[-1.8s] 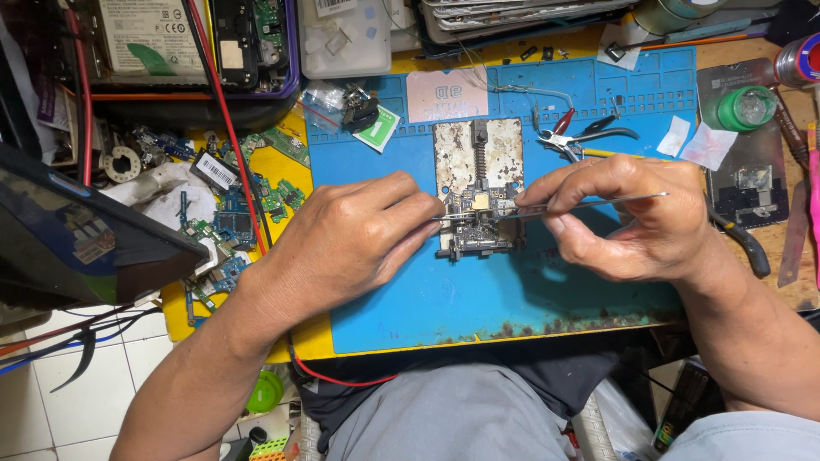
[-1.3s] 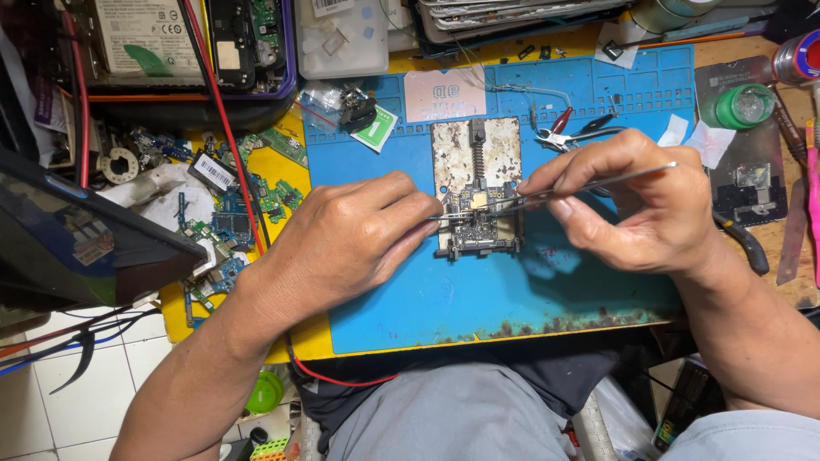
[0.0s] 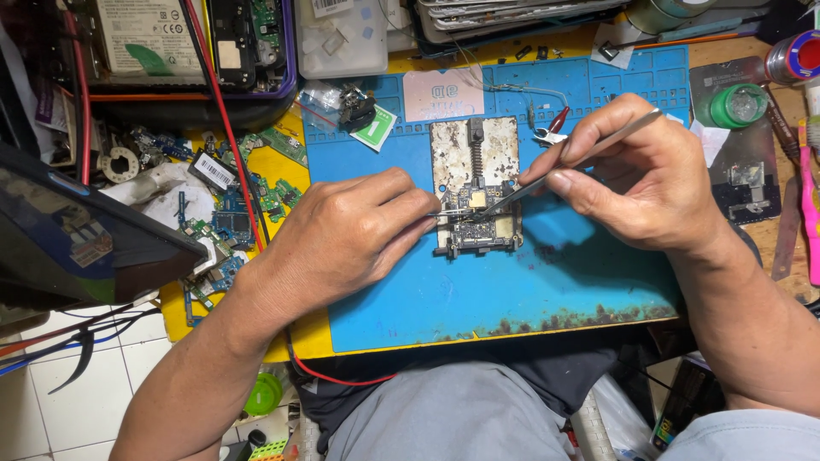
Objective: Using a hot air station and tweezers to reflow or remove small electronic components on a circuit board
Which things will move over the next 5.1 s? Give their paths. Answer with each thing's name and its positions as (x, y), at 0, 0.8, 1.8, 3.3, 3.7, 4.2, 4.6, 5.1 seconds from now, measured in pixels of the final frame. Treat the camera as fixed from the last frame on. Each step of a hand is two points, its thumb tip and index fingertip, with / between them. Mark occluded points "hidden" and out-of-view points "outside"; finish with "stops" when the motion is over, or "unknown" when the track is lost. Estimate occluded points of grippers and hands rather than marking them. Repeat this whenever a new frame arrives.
long steel tweezers: (569, 164) (661, 131) (749, 206) (674, 214) (702, 216) (789, 154) (716, 95) (600, 196)
fine-tipped metal tweezers: (438, 214) (434, 204) (435, 206) (435, 206) (436, 206) (433, 203) (429, 197) (427, 209)
small square black chip: (466, 215) (542, 173) (633, 209) (575, 222) stops
left hand: (429, 217)/(424, 217) (428, 213)/(423, 205) (426, 216)/(432, 205) (429, 212)/(427, 204) (430, 213)/(428, 203) (428, 209)/(423, 201) (422, 202)/(420, 196) (419, 209)/(408, 211)
right hand: (554, 179)/(575, 156) (664, 134)/(696, 108) (742, 207)/(776, 198) (662, 215)/(689, 205) (689, 215)/(720, 202) (747, 146)/(814, 123) (673, 89)/(729, 59) (570, 204)/(595, 184)

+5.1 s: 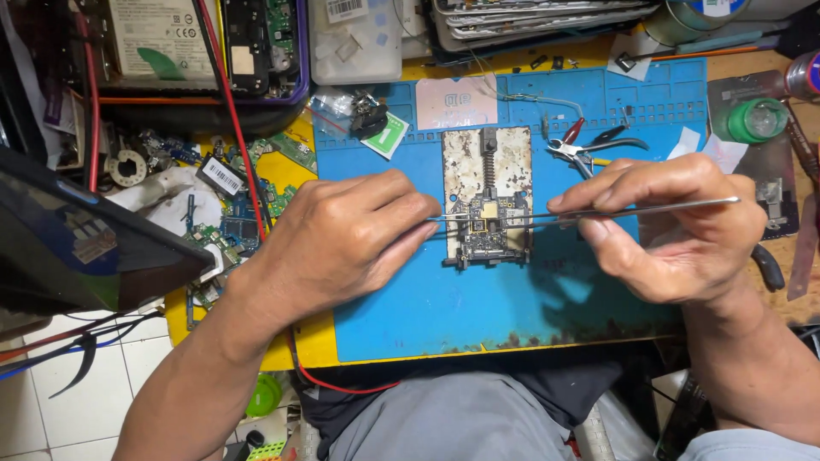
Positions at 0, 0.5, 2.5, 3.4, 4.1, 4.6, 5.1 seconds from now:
long steel tweezers: (615, 211) (587, 218) (795, 201) (586, 294) (576, 286) stops
fine-tipped metal tweezers: (438, 219) (443, 222) (448, 236) (450, 229) (449, 225) (450, 226) (450, 233)
left hand: (429, 219)/(419, 221) (434, 220)/(421, 225) (438, 237)/(429, 234) (443, 229)/(427, 230) (440, 224)/(427, 227) (439, 225)/(426, 229) (441, 231)/(421, 235)
right hand: (584, 218)/(610, 199) (558, 225)/(576, 212) (781, 203)/(774, 186) (568, 303)/(573, 291) (565, 293)/(568, 283) stops

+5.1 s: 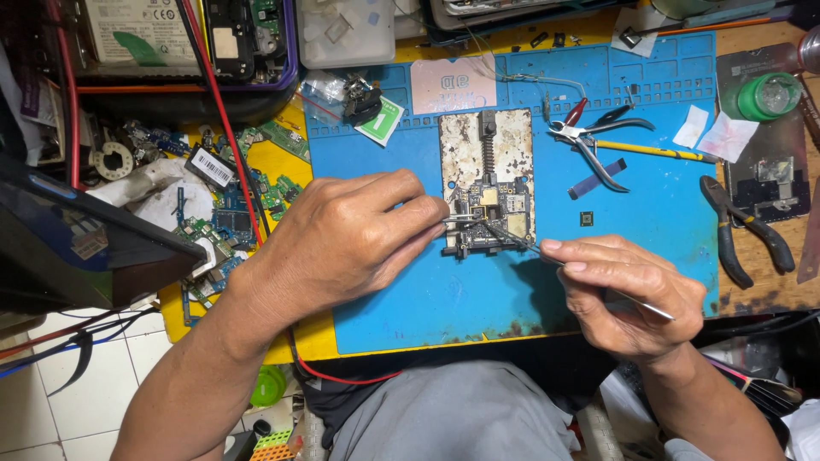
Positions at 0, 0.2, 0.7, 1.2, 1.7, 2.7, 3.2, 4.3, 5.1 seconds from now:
long steel tweezers: (579, 270) (577, 269) (580, 269) (742, 251) (718, 260) (574, 268) (575, 269) (713, 246) (569, 239)
fine-tipped metal tweezers: (446, 220) (447, 221) (446, 220) (447, 224) (445, 222) (444, 200) (444, 203) stops
left hand: (437, 219)/(416, 223) (436, 221)/(418, 223) (437, 220)/(423, 223) (430, 224)/(428, 225) (438, 228)/(436, 219) (433, 203)/(428, 202) (433, 206)/(430, 206) stops
right hand: (567, 278)/(573, 268) (564, 280)/(569, 266) (571, 278)/(576, 266) (716, 242)/(741, 243) (703, 249)/(717, 252) (562, 277)/(581, 272) (563, 277)/(581, 272) (709, 252)/(703, 248) (590, 242)/(573, 235)

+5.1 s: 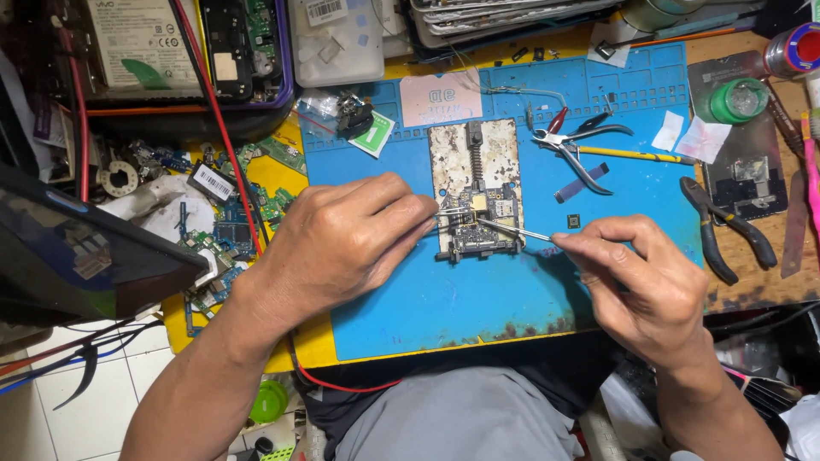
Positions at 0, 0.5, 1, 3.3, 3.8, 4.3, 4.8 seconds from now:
long steel tweezers: (557, 241) (553, 246) (690, 219) hidden hidden hidden hidden
black hot air gun: hidden hidden hidden (713, 231) (679, 178) (718, 169) (774, 156)
left hand: (427, 214)/(419, 216) (426, 215)/(415, 220) (432, 232)/(426, 226) (418, 227)/(409, 221) (422, 230)/(405, 229) (422, 231)/(408, 229) (422, 234)/(412, 229)
right hand: (578, 244)/(561, 237) (577, 251)/(557, 245) (686, 237)/(685, 226) (787, 210)/(744, 177) (759, 124)/(724, 124) outside/(699, 99) outside/(696, 84)

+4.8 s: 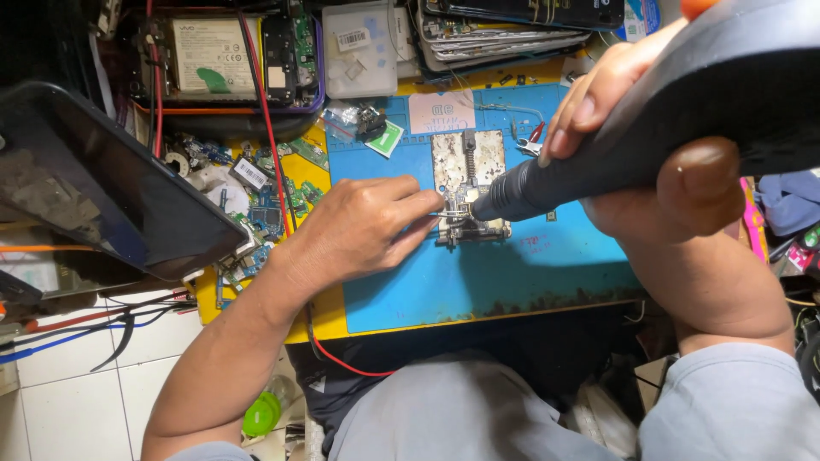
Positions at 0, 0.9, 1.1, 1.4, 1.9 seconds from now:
black hot air gun: (660, 122) (647, 166) (669, 164) (700, 176) (672, 180)
right hand: (696, 152)/(620, 84) (734, 236)/(696, 59) (723, 242)/(616, 145) (784, 257)/(751, 84) (793, 246)/(765, 67)

